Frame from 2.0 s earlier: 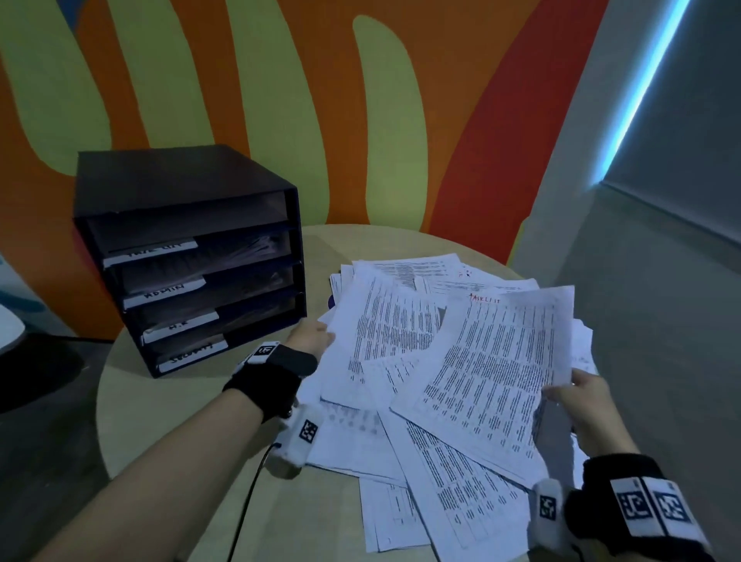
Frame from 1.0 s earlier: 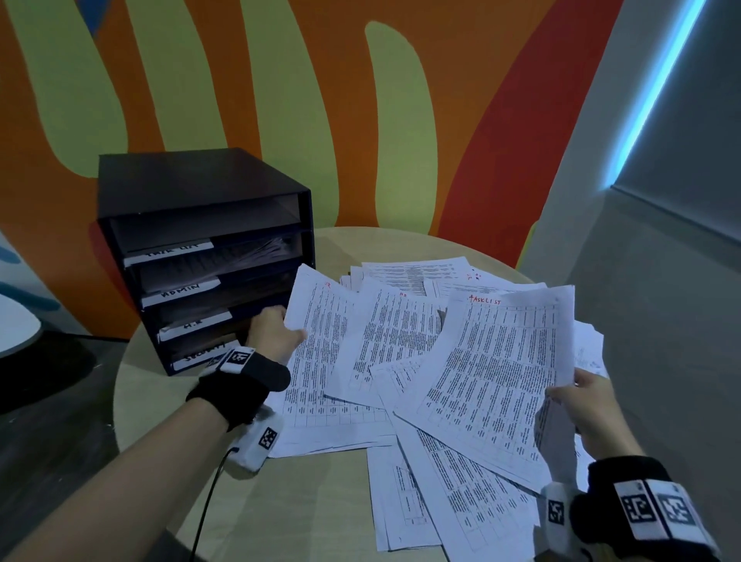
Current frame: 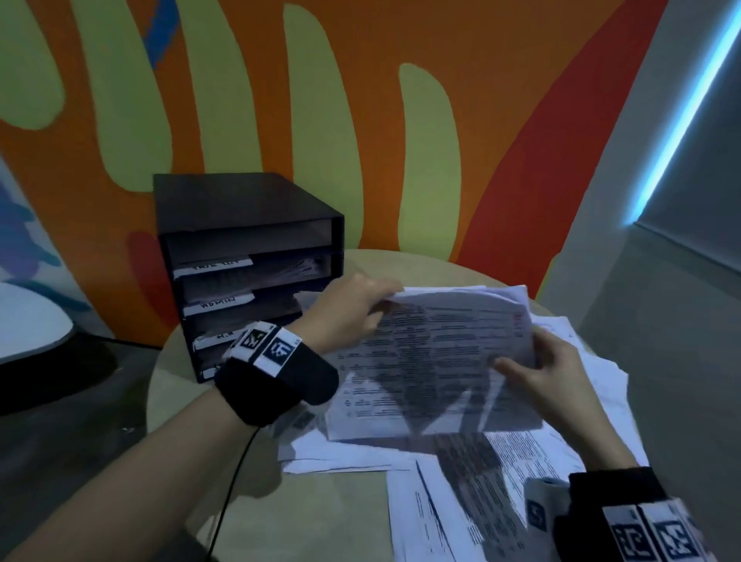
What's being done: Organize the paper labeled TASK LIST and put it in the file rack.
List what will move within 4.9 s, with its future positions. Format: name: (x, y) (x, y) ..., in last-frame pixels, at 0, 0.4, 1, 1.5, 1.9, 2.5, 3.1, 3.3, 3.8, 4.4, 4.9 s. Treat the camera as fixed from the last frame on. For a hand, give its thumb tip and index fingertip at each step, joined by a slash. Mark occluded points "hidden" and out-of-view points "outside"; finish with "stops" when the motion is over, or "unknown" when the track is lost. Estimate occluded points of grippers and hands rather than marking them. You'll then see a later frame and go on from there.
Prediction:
papers labeled TASK LIST: (431, 363) (371, 307) (275, 273) (270, 241) hidden hidden hidden hidden hidden hidden hidden
printed table sheet: (492, 487) (492, 487) (492, 487) (492, 487) (492, 487) (492, 487) (508, 458) (523, 451) (650, 475) (697, 494) (671, 485)
papers labeled SECURITY in black: (602, 388) (602, 388) (602, 388) (602, 388) (602, 388) (602, 388) (602, 388) (602, 388) (602, 388) (612, 428) (575, 432)
left hand: (382, 302)/(385, 311) (238, 214)/(214, 198) (196, 215)/(185, 250) (201, 226)/(200, 222) (200, 230)/(199, 223) (379, 356)/(370, 342) (404, 374)/(410, 376) (423, 357)/(425, 359) (485, 392)/(473, 372) (419, 417)/(425, 397) (459, 376)/(451, 375)
right hand: (497, 363)/(496, 335) (451, 329)/(442, 318) (300, 297)/(299, 277) (252, 255)/(249, 255) (249, 254)/(247, 257) (479, 373)/(483, 371) (536, 443)/(561, 427) (544, 448)/(552, 438) (735, 510)/(723, 486) outside outside/(730, 494)

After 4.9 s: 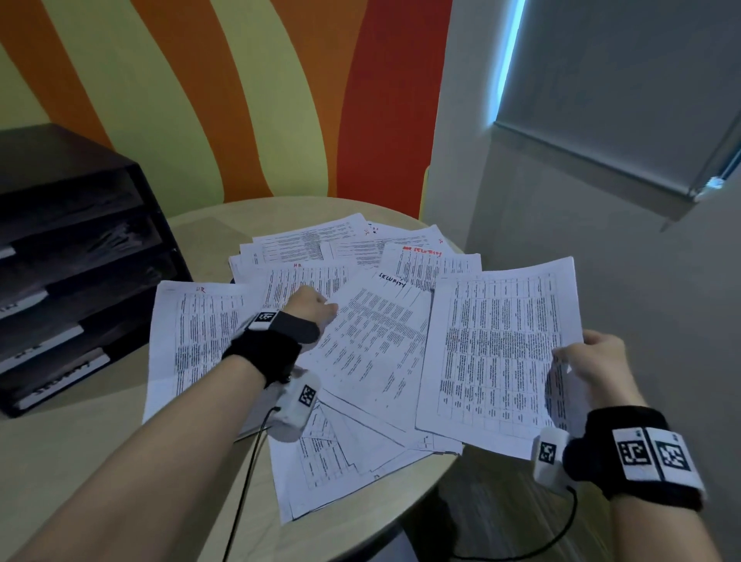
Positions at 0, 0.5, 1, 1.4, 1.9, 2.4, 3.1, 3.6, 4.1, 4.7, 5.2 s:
printed table sheet: (500, 351) (486, 351) (489, 334) (513, 273) hidden hidden hidden hidden hidden hidden hidden
papers labeled SECURITY in black: (373, 342) (360, 342) (311, 224) (417, 303) (505, 332) (528, 332) (487, 310) (452, 306) (363, 332) (299, 232) (264, 238)
papers labeled SECURITY in red: (428, 269) (428, 269) (428, 269) (428, 269) (428, 269) (426, 290) (308, 367) (286, 369) (286, 462) hidden hidden
left hand: (335, 310)/(321, 312) (319, 327)/(317, 308) (260, 247)/(260, 228) (351, 281)/(356, 277) (371, 304)/(347, 286) (367, 310)/(364, 306) (285, 326)/(269, 327) (283, 346)/(283, 345) (284, 312)/(302, 313) (261, 242)/(251, 214) (218, 221)/(247, 214)
right hand: (565, 353)/(555, 339) (547, 350)/(536, 336) (550, 342)/(537, 318) (501, 290)/(481, 295) (568, 355)/(556, 340) (586, 356)/(579, 340) (542, 324)/(545, 310) (500, 325)/(500, 308) (428, 330)/(422, 314) (368, 248)/(370, 213) (331, 234)/(337, 158)

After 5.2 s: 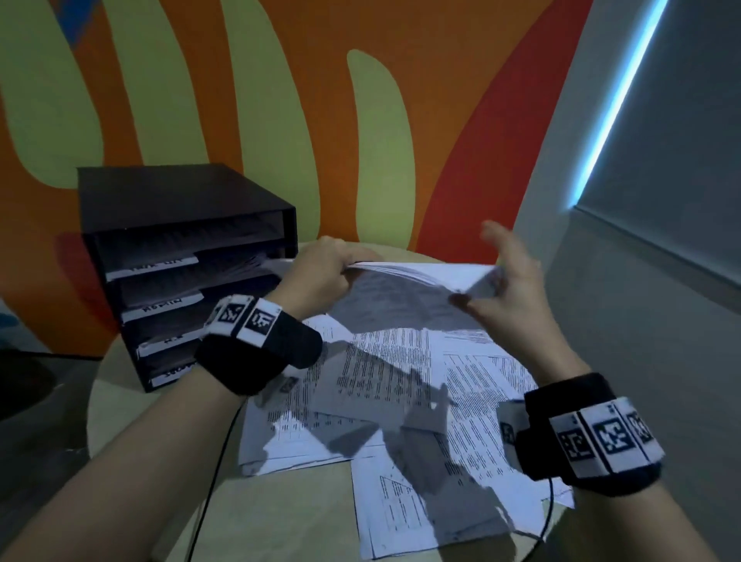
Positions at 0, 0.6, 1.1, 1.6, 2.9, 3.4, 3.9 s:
papers labeled SECURITY in black: (405, 290) (367, 278) (344, 340) (307, 389) (215, 368) (204, 359) (201, 357)
left hand: (362, 267)/(385, 266) (282, 258)/(266, 223) (270, 310)/(268, 282) (141, 244)/(133, 216) (122, 257)/(130, 223) (124, 258)/(129, 221) (128, 260)/(133, 223)
right hand: (453, 295)/(473, 234) (441, 302)/(441, 290) (405, 348)/(405, 352) (371, 399)/(364, 388) (241, 373)/(236, 370) (227, 349)/(226, 345) (221, 332)/(222, 337)

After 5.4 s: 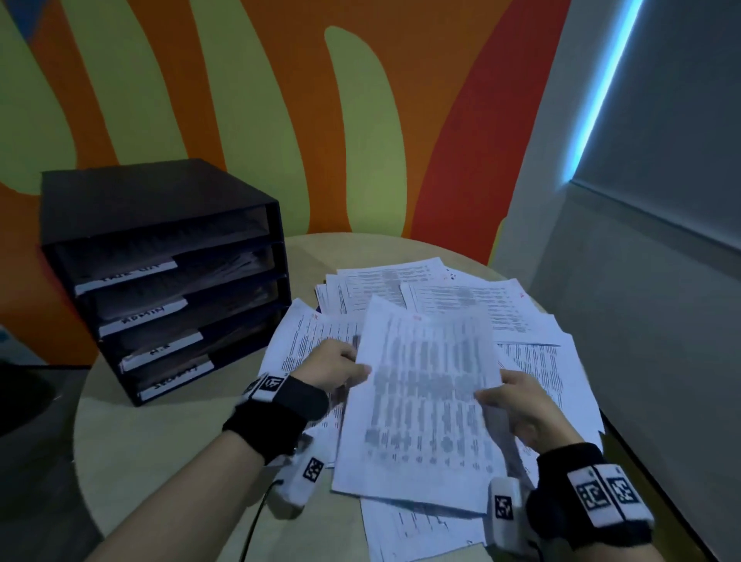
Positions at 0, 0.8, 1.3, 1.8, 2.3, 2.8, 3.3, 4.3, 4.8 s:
sheet with small red HR label: (426, 400) (482, 391) (490, 368) (502, 384) hidden hidden hidden hidden hidden
paper stack with small red HR label: (307, 348) (332, 360) (359, 322) (429, 363) (468, 328) (599, 382) (549, 403) (474, 335) (553, 372)
sheet labeled HR in black: hidden (404, 358) (404, 358) (404, 358) (404, 358) (404, 358) (408, 399) hidden hidden
left hand: (368, 370)/(358, 367) (283, 335)/(283, 344) (298, 295)/(306, 298) (380, 328)/(384, 310) (390, 348)/(377, 327) (419, 376)/(387, 341) (362, 336)/(365, 344) (420, 299)/(419, 274) (380, 375)/(365, 349)
right hand: (479, 403)/(477, 397) (536, 402)/(527, 388) (518, 380)/(505, 366) (482, 356)/(477, 329) (507, 347)/(501, 339) (660, 402)/(659, 386) (607, 409)/(602, 391) (513, 332)/(522, 313) (604, 381)/(603, 372)

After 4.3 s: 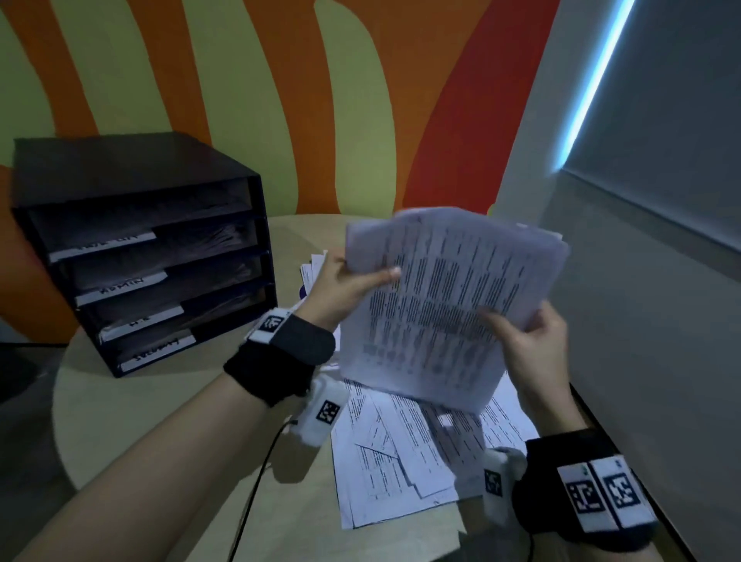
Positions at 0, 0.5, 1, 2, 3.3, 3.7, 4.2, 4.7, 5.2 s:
paper stack with small red HR label: (446, 307) (526, 348) (501, 373) (483, 377) hidden hidden hidden hidden hidden
sheet labeled HR in black: hidden (400, 391) (383, 383) (347, 378) (412, 381) (428, 384) (437, 383) hidden hidden
sheet labeled HR in red: hidden hidden hidden hidden hidden (336, 377) (316, 234) (409, 348) (512, 359)
left hand: (396, 273)/(396, 248) (360, 350)/(346, 325) (339, 352)/(333, 339) (307, 302)/(311, 298) (356, 288)/(343, 288) (304, 345)/(300, 321) (228, 180)/(235, 173) (348, 265)/(335, 264) (400, 305)/(380, 262)
right hand: (484, 306)/(493, 287) (572, 356)/(572, 349) (552, 375)/(549, 360) (532, 378)/(528, 363) (461, 369)/(465, 358) (484, 371)/(480, 364) (490, 366)/(485, 361) (478, 329)/(462, 327) (570, 371)/(569, 349)

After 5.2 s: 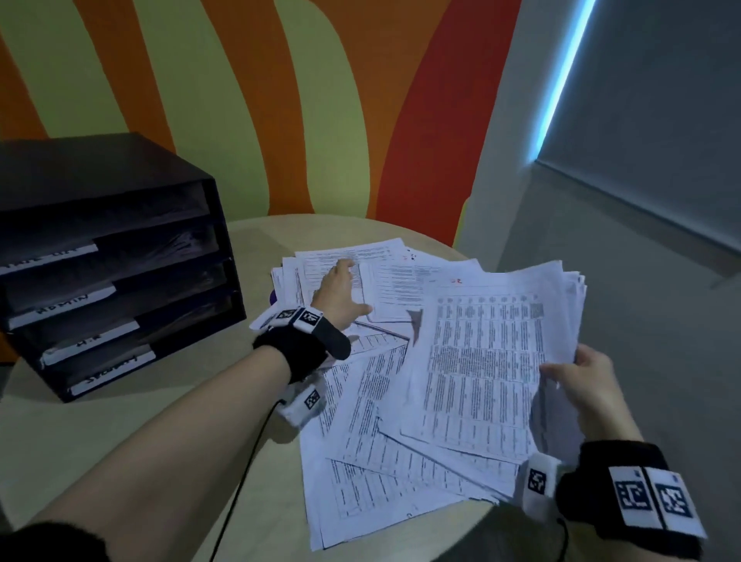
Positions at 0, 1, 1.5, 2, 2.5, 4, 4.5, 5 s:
sheet labeled HR in red: (486, 359) (539, 374) (539, 363) (519, 380) (523, 383) (509, 374) (502, 371) (491, 375)
papers labeled HR in red: (405, 284) (408, 302) (386, 359) (395, 360) (396, 362) (383, 282) (352, 331) (349, 268)
left hand: (372, 308)/(351, 265) (351, 324)/(326, 299) (338, 391)/(320, 388) (388, 344)/(365, 291) (377, 366)/(358, 311) (332, 228)/(325, 238) (314, 337)/(295, 322) (293, 269)/(299, 271)
right hand: (544, 368)/(542, 346) (599, 392)/(595, 368) (600, 380)/(600, 356) (589, 392)/(586, 372) (586, 394)/(588, 372) (576, 387)/(578, 367) (569, 387)/(567, 366) (558, 388)/(558, 366)

